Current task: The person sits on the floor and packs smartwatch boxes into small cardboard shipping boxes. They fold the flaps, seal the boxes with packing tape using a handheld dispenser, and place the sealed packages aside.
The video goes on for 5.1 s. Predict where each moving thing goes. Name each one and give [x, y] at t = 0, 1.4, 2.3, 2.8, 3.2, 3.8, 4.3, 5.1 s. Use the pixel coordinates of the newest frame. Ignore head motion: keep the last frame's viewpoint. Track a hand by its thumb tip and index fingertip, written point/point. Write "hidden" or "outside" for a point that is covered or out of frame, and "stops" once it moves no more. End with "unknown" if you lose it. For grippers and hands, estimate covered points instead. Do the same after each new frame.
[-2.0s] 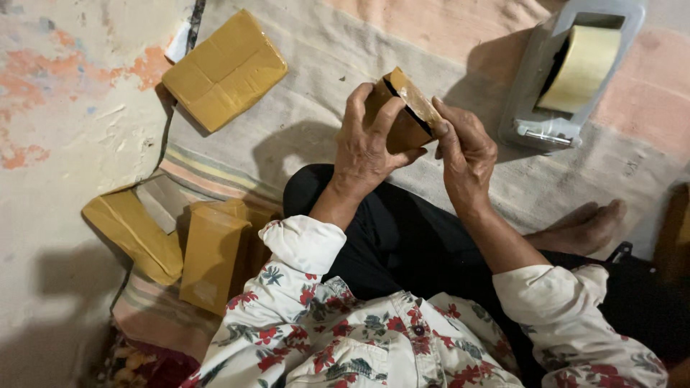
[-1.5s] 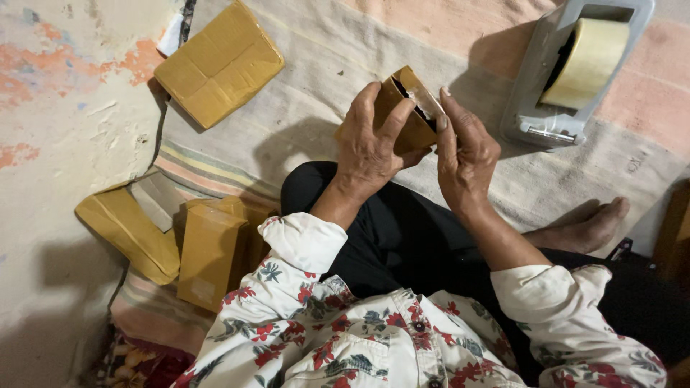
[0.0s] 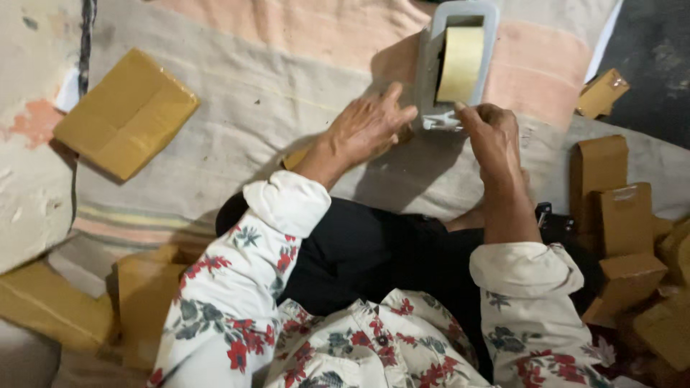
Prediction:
small brown cardboard box: [350, 145] [341, 137] [340, 132] [324, 125] [322, 125] [330, 127] [306, 135] [333, 141]
strip of clear tape: hidden [441, 145] [371, 148] [349, 139] [322, 130] [322, 126] hidden hidden
left hand: [390, 131]/[406, 114] [394, 108]/[396, 109] [340, 146]/[325, 124] [328, 137]/[304, 127] [323, 138]/[302, 128] [304, 162]/[311, 116] [308, 107]/[277, 84] [251, 112]/[284, 114]
right hand: [462, 104]/[465, 116] [444, 154]/[440, 170] [377, 149]/[374, 167] [360, 144]/[357, 160] [331, 129]/[330, 141] [327, 134]/[332, 140] [366, 168]/[375, 178] [370, 162]/[385, 122]

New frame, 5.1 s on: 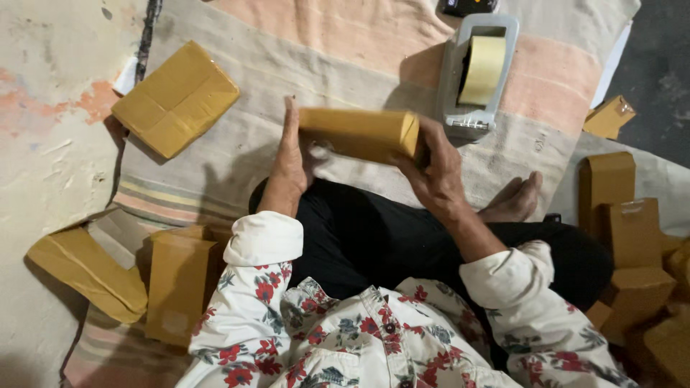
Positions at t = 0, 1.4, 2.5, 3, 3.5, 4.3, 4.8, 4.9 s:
small brown cardboard box: [359, 136] [375, 125] [364, 140] [363, 141] [373, 148] [373, 152] stops
strip of clear tape: hidden hidden hidden hidden hidden [451, 151] [424, 152] [417, 155]
left hand: [288, 107]/[315, 113] [391, 159]/[411, 92] [388, 161]/[421, 126] [383, 166]/[411, 132] [394, 160]/[393, 153] [405, 179]/[400, 156] [414, 173]/[403, 148] [417, 147]/[407, 144]
right hand: [393, 155]/[409, 118] [401, 136]/[419, 101] [401, 153]/[410, 147] [466, 112]/[479, 114] [463, 102]/[478, 99] [453, 152]/[448, 160] [433, 161]/[425, 168] [425, 166]/[418, 173]

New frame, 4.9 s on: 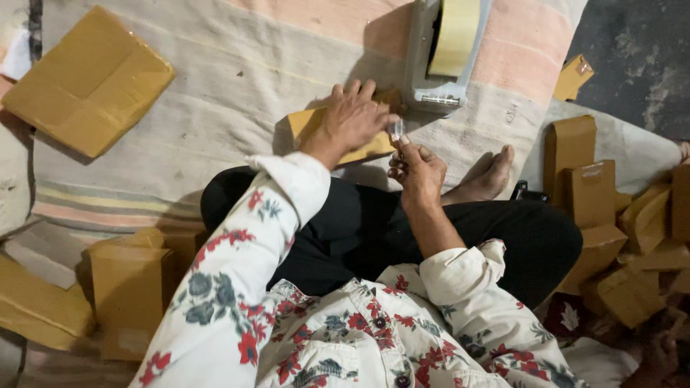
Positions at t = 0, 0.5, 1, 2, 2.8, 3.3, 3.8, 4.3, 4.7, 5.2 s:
small brown cardboard box: [345, 129] [348, 139] [340, 127] [337, 105] [327, 120] [297, 116] [372, 133] [546, 190] [616, 202] [620, 215]
strip of clear tape: [396, 129] [395, 143] [394, 137] [299, 109] hidden hidden hidden hidden hidden hidden
left hand: [395, 119]/[383, 114] [379, 131]/[372, 106] [385, 132]/[380, 101] [295, 130]/[266, 110] [317, 133]/[286, 114] [302, 114]/[253, 85] [308, 123]/[258, 100] [453, 232]/[449, 148] [339, 189]/[336, 171] [319, 174]/[309, 169]
right hand: [405, 142]/[398, 148] [408, 143]/[401, 150] [406, 137]/[400, 144] [304, 114]/[308, 129] [312, 145]/[318, 146] [354, 134]/[358, 118] [410, 131]/[408, 127] [512, 243]/[505, 222] [476, 203]/[471, 190] [457, 178]/[453, 168]

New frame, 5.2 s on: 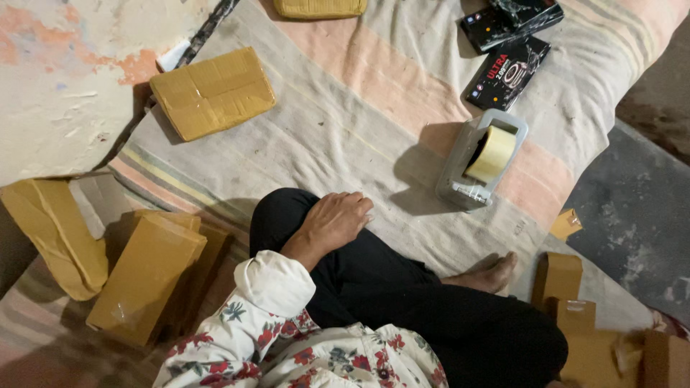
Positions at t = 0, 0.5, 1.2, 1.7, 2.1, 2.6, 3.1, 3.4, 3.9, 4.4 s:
small brown cardboard box: [598, 359] [572, 318] [557, 336] stops
brown cardboard box with open flap: hidden hidden hidden hidden hidden [404, 97] [371, 102] [401, 199] [434, 188] [439, 199]
right hand: [468, 267]/[464, 260] [499, 270]/[496, 262] [369, 240]/[367, 231] [382, 232]/[381, 221] [377, 226]/[380, 219] [395, 206]/[410, 190] [402, 206]/[410, 185] [436, 194]/[441, 174] [460, 191]/[468, 172] [478, 189]/[459, 198]

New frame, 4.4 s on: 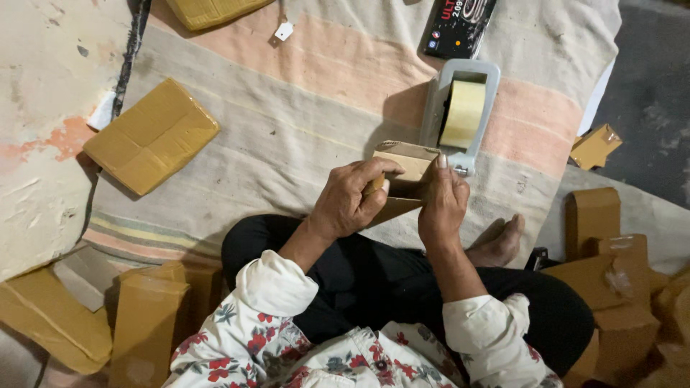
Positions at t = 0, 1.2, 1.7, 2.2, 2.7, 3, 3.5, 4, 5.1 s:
brown cardboard box with open flap: [399, 189] [370, 181] [366, 199] [366, 184] [364, 180] [364, 176] [345, 151] [232, 146] [261, 143]
black ULTRA smartwatch box: [458, 26] [433, 56] [374, 118] [355, 153] [352, 143] [356, 138] [357, 123] [358, 106] [367, 170]
left hand: [381, 185]/[393, 169] [353, 130]/[369, 136] [369, 137]/[372, 142] [348, 124]/[352, 133] [356, 130]/[352, 138] [354, 129]/[348, 129] [350, 206]/[328, 115] [258, 191]/[266, 90] [364, 164]/[339, 133]
right hand: [444, 161]/[427, 174] [449, 99]/[458, 88] [401, 152]/[427, 108] [385, 176]/[417, 138] [375, 171]/[393, 141] [373, 167]/[391, 132] [389, 156]/[403, 137] [396, 165]/[377, 170] [387, 174]/[376, 154]

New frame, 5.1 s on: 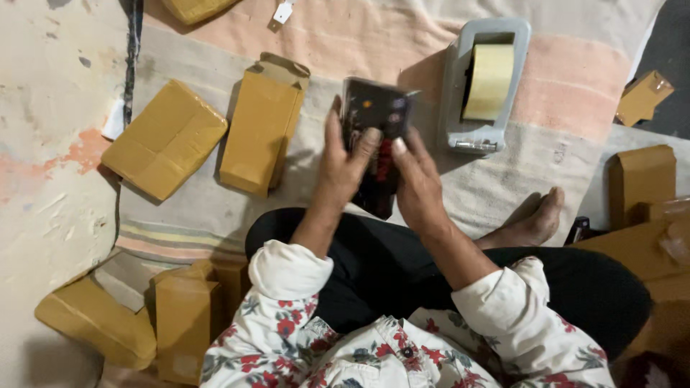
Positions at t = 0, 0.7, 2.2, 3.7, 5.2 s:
black ULTRA smartwatch box: [374, 145] [384, 133] [353, 131] [328, 124] [328, 124]
white plastic tray with smartwatch: hidden hidden [407, 138] [462, 96] [420, 143]
left hand: [373, 138]/[345, 105] [362, 128]/[364, 134] [347, 129]/[365, 113] [380, 124]/[386, 99] [371, 130]/[388, 123]
right hand: [398, 147]/[386, 126] [409, 149]/[409, 127] [442, 154]/[416, 147] [448, 133]/[447, 121] [476, 114]/[477, 98]

